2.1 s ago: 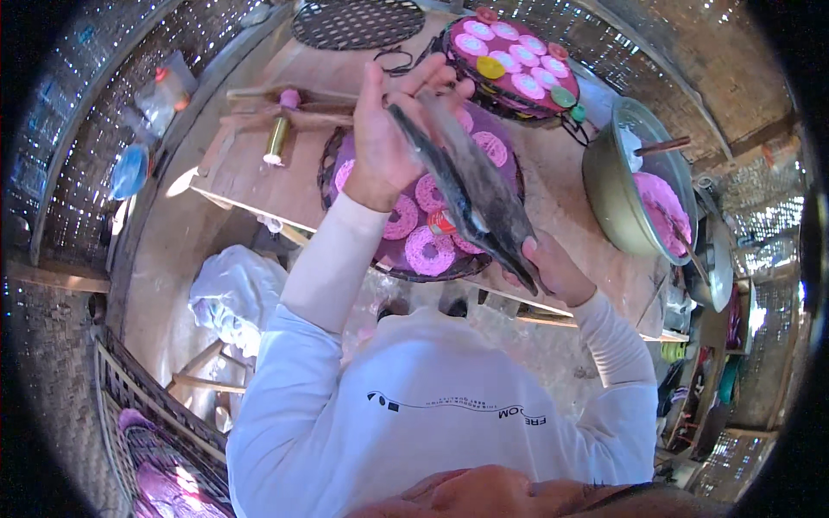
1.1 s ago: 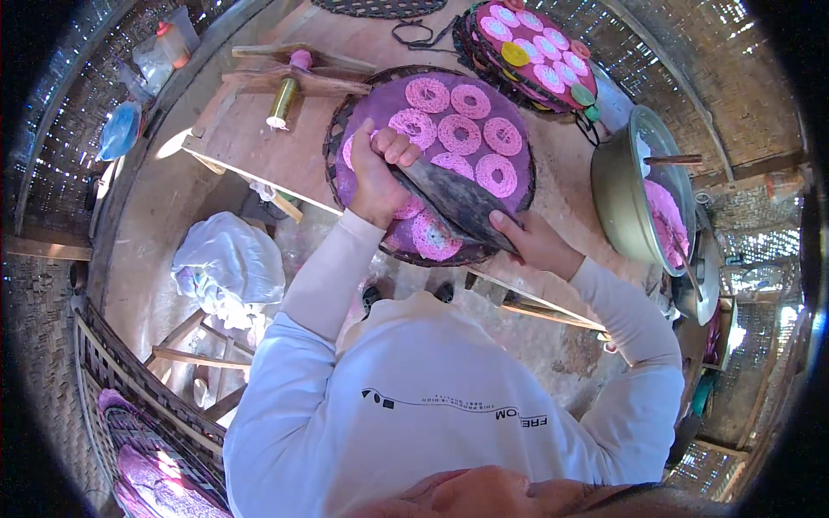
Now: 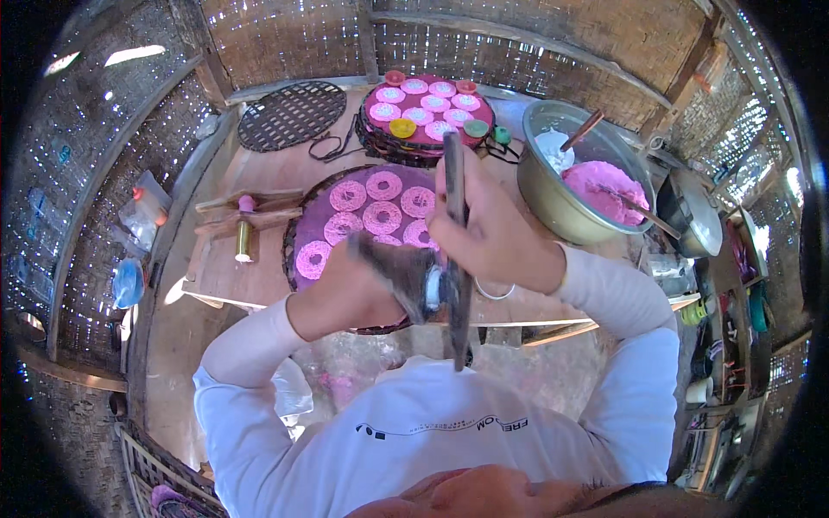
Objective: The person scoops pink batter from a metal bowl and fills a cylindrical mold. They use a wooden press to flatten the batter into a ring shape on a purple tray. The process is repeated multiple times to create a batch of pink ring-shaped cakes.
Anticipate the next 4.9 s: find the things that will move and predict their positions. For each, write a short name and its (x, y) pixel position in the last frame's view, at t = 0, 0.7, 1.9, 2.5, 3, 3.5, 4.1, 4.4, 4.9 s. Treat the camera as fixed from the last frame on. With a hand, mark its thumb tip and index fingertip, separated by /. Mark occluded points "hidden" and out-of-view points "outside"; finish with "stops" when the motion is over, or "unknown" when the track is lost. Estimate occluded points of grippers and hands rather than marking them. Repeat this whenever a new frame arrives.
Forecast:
dark wooden press half with cylindrical mold: (408, 278) (472, 243) (454, 149) (450, 143) (497, 143) (493, 127) (467, 112) (488, 114) (481, 94)
dark wooden press half with white plunger: (457, 246) (476, 150) (455, 111) (462, 106) (470, 107) (467, 93) (432, 94) (467, 85) (444, 78)
wooden-handled spatula with white batter: (579, 133) (579, 133) (597, 137) (576, 160) (600, 161) (592, 168) (548, 165) (567, 151) (553, 178)
left hand: (413, 307)/(411, 273) (481, 186)/(467, 149) (460, 133)/(441, 109) (468, 135)/(454, 115) (495, 119)/(476, 112) (509, 141)/(500, 109) (486, 107)/(472, 91) (443, 90)/(484, 79) (450, 80)/(459, 76)
right hand: (436, 216)/(447, 191) (526, 134)/(511, 132) (590, 138)/(594, 138) (571, 164)/(568, 162) (632, 175)/(622, 159) (624, 207)/(610, 170) (560, 220)/(560, 179) (589, 188)/(584, 162) (580, 203)/(575, 180)

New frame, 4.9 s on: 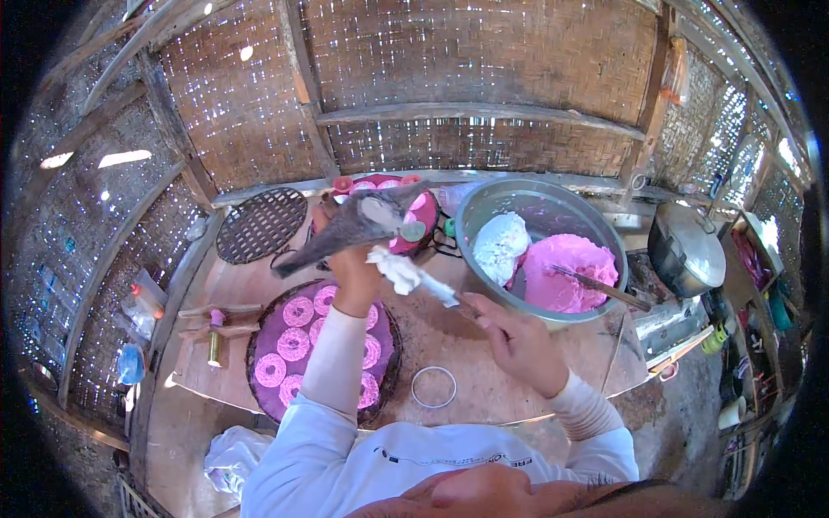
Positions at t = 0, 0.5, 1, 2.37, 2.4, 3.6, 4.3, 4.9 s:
dark wooden press half with cylindrical mold: (372, 216) (291, 243) (280, 278) (259, 379) (262, 379) (274, 365) (311, 357) (280, 334)
dark wooden press half with white plunger: (330, 210) (372, 283) (407, 338) (262, 351) (266, 352) (273, 342) (313, 337) (277, 315)
wooden-handled spatula with white batter: (449, 298) (534, 255) stops
left hand: (334, 211)/(347, 201) (301, 264)/(297, 226) (291, 282)/(297, 274) (169, 339)/(195, 303) (175, 341)/(200, 308) (200, 329)/(212, 334) (249, 321)/(260, 332) (215, 314)/(223, 320)
right hand: (491, 317)/(481, 293) (518, 250)/(519, 253) (433, 312)/(369, 323) (306, 353)/(311, 375) (305, 349)/(312, 372) (310, 329)/(333, 361) (334, 328)/(357, 354) (296, 296)/(317, 321)

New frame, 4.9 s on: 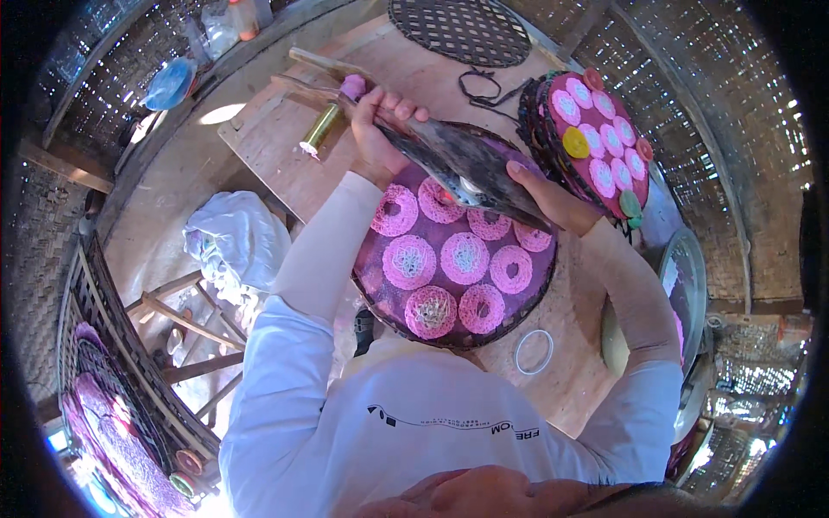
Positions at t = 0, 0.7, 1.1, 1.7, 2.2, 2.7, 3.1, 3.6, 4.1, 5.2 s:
dark wooden press half with cylindrical mold: (453, 185) (413, 180) (390, 203) (473, 222) (576, 302) (610, 298) (571, 306) (462, 320) (444, 313) (502, 298)
dark wooden press half with white plunger: (469, 161) (423, 149) (393, 173) (502, 199) (605, 310) (633, 311) (601, 304) (486, 302) (459, 291) (518, 281)
round woven tray with purple liner: (453, 237) (453, 237) (453, 237) (453, 237) (453, 236) (455, 246) (474, 252) stops
left hand: (371, 88)/(379, 105) (315, 82)/(327, 103) (287, 128)/(298, 147) (365, 97)/(415, 92) (359, 305)/(366, 309) (346, 258)/(346, 273) (374, 190)/(353, 167) (367, 193)/(394, 231) (357, 210)/(363, 239) (452, 194)/(458, 223)
right hand: (511, 161)/(499, 201) (475, 154)/(472, 199) (441, 168)/(454, 215) (552, 234)/(520, 233) (591, 346)/(557, 319) (614, 351)/(581, 321) (594, 351)/(564, 340) (517, 305)/(502, 334) (493, 303)/(502, 324) (551, 296)/(543, 301)

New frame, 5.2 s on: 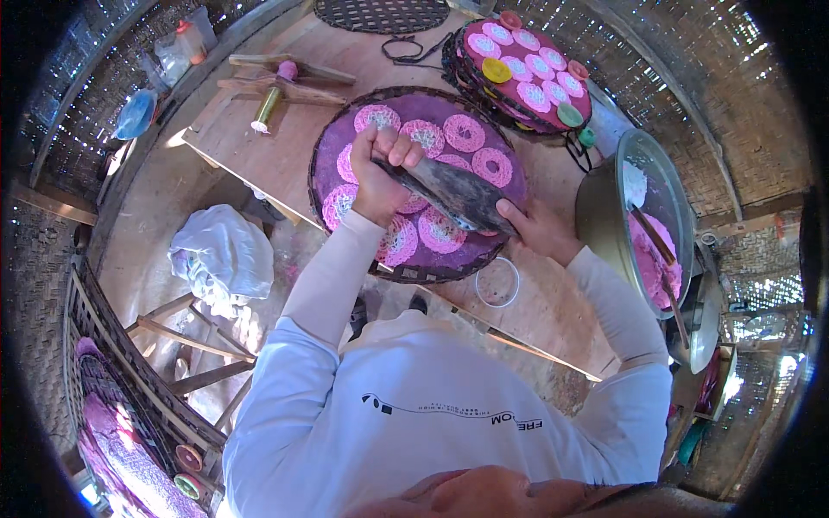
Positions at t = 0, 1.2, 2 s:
dark wooden press half with cylindrical mold: (449, 212) (554, 128) (530, 215)
dark wooden press half with white plunger: (460, 192) (576, 120) (558, 214)
left hand: (373, 122)/(383, 144) (336, 252)/(342, 256) (313, 139)/(297, 126)
right hand: (501, 203)/(501, 218) (554, 170)/(532, 166) (534, 278)/(523, 277)

